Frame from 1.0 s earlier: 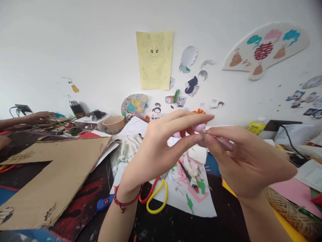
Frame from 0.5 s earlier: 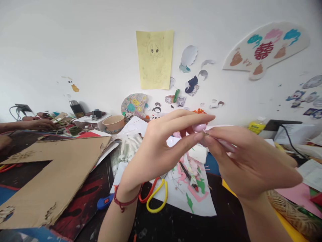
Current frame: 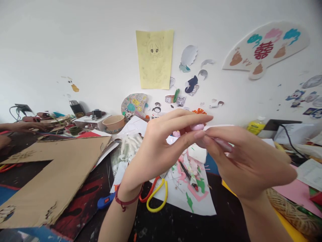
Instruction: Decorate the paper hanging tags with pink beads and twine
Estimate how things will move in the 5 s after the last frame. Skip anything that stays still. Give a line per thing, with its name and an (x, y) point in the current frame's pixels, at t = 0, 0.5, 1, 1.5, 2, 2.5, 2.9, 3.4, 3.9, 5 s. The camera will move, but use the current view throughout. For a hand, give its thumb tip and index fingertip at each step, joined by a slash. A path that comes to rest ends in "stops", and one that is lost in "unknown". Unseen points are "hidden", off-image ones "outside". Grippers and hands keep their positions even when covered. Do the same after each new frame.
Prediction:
pink cartoon paper tag with twine loop: (219, 143) (213, 143) (211, 143) (211, 143) (211, 143) (203, 149) (201, 151) (201, 148) (215, 141) (232, 117)
pink bead: (198, 127) (199, 128) (199, 128) (197, 130) (201, 129) (201, 131) (201, 134) (201, 132) (193, 122) (217, 143)
left hand: (209, 136)/(221, 121) (206, 133)/(220, 122) (208, 135)/(219, 123) (209, 135)/(216, 131) (207, 133)/(217, 126) (206, 138)/(214, 123) (193, 133)/(221, 129) (198, 132)/(217, 126) (198, 126)/(207, 119) (216, 141)/(213, 140)
right hand: (204, 137)/(202, 138) (204, 141)/(205, 136) (204, 140)/(205, 135) (203, 141)/(203, 135) (206, 138)/(207, 135) (202, 136)/(203, 138) (199, 137)/(197, 132) (200, 139)/(199, 135) (215, 133)/(211, 115) (230, 119)/(231, 124)

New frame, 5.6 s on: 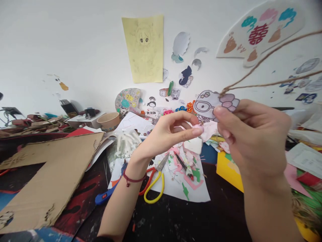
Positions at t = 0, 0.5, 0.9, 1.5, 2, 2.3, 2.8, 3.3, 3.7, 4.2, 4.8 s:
pink cartoon paper tag with twine loop: (212, 106) (207, 107) (203, 108) (208, 105) (190, 129) (185, 135) (184, 136) (185, 138) (187, 139) (192, 140) (190, 135)
pink bead: (198, 128) (197, 130) (195, 131) (197, 126) (182, 116) (185, 116) (186, 117) (188, 120) (189, 121) (191, 120) (189, 115)
left hand: (207, 134)/(199, 128) (200, 131)/(196, 126) (199, 127)/(197, 130) (198, 128)/(194, 123) (182, 118)/(189, 117) (186, 121)/(198, 113) (188, 122)/(201, 113) (188, 124)/(205, 117) (188, 125)/(206, 117) (190, 124)/(207, 118) (191, 120)/(201, 113)
right hand: (215, 107)/(224, 124) (209, 109)/(219, 123) (204, 111)/(209, 118) (210, 109)/(212, 111) (208, 115)/(200, 104) (188, 126)/(185, 119) (189, 128)/(188, 126) (190, 127)/(189, 125) (191, 128)/(190, 123) (194, 125)/(192, 124) (193, 122)/(192, 121)

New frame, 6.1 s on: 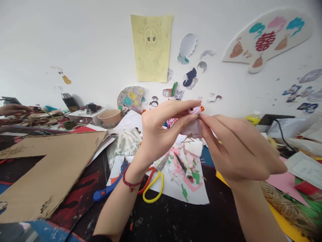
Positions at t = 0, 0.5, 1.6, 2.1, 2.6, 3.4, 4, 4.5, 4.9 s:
pink cartoon paper tag with twine loop: (192, 129) (191, 131) (193, 132) (194, 138) (197, 133) (199, 138) (201, 140) (193, 133) (195, 136)
pink bead: (195, 110) (195, 111) (198, 112) (202, 116) (198, 112) (202, 118) (200, 116) (193, 112) (195, 116)
left hand: (195, 115)/(207, 105) (197, 116)/(209, 106) (199, 118)/(213, 108) (203, 119)/(216, 111) (200, 117)/(211, 109) (204, 121)/(218, 115) (202, 119)/(211, 111) (195, 116)/(201, 108) (199, 120)/(203, 113)
right hand: (203, 125)/(204, 119) (204, 129)/(196, 122) (206, 130)/(196, 125) (203, 134)/(196, 133) (214, 121)/(211, 117) (202, 123)/(202, 119) (202, 122)/(203, 118) (196, 124)/(197, 117) (196, 124)/(197, 120)

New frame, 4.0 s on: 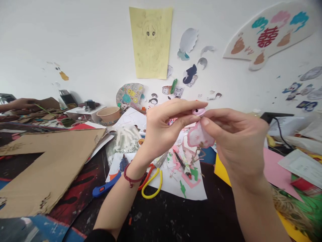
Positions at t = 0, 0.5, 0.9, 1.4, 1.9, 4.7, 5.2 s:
pink cartoon paper tag with twine loop: (199, 136) (192, 130) (194, 133) (214, 143) (281, 198) (226, 178) (212, 177)
pink bead: (199, 112) (192, 108) (194, 113) (211, 127) (284, 174) (223, 162) (201, 169)
white tassel: hidden hidden hidden hidden hidden (127, 126) (133, 94)
clear plastic sleeve: hidden hidden hidden hidden hidden (130, 129) (138, 91)
left hand: (201, 115)/(211, 107) (194, 113)/(200, 104) (198, 116)/(202, 109) (180, 132)/(184, 124) (143, 144)/(142, 145) (116, 108)/(115, 107) (122, 82)/(119, 85)
right hand: (201, 119)/(202, 114) (195, 121)/(196, 113) (195, 120)/(196, 116) (213, 135)/(215, 131) (287, 187)/(292, 180) (222, 164)/(222, 165) (209, 158)/(211, 153)

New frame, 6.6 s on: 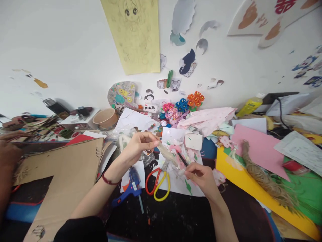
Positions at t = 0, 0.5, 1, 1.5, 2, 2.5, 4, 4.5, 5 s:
white tassel: (169, 155) (149, 135) (140, 138) (161, 149) (153, 154) (151, 158) (187, 177) (180, 163) (197, 156)
clear plastic sleeve: (175, 161) (187, 159) (233, 160) (238, 165) (238, 165) (238, 165) hidden hidden hidden
left hand: (160, 143)/(156, 145) (139, 124)/(136, 127) (136, 126)/(132, 129) (160, 135)/(155, 137) (146, 137)/(142, 141) (142, 142)/(139, 145) (178, 165)/(180, 167) (173, 142)/(177, 146) (199, 138)/(196, 130)
right hand: (185, 172)/(188, 176) (205, 172)/(206, 175) (239, 168)/(237, 169) (185, 169)/(184, 151) (175, 163)/(171, 163) (159, 170)/(155, 157) (201, 160)/(196, 145) (208, 140)/(206, 132) (204, 133)/(196, 130)

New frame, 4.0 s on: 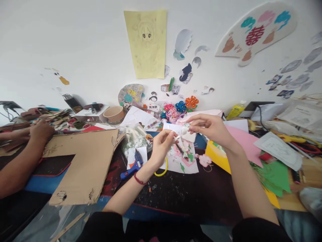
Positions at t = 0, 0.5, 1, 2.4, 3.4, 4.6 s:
pink cartoon paper tag with twine loop: (205, 161) (205, 161) (205, 161) (205, 161) (207, 157) (204, 118)
pink bead: (197, 156) (197, 156) (197, 156) (197, 156) (201, 151) (194, 112)
white tassel: (181, 141) (177, 133) (188, 133) (195, 140) (187, 142) (188, 130)
left hand: (175, 133)/(176, 137) (173, 120)/(175, 125) (190, 122)/(189, 117) (195, 131)/(194, 137) (182, 135)/(183, 142) (197, 110)/(196, 109)
right hand: (189, 129)/(187, 123) (194, 118)/(193, 114) (193, 118)/(189, 116) (200, 132)/(192, 128) (204, 150)/(205, 153) (202, 112)/(199, 108)

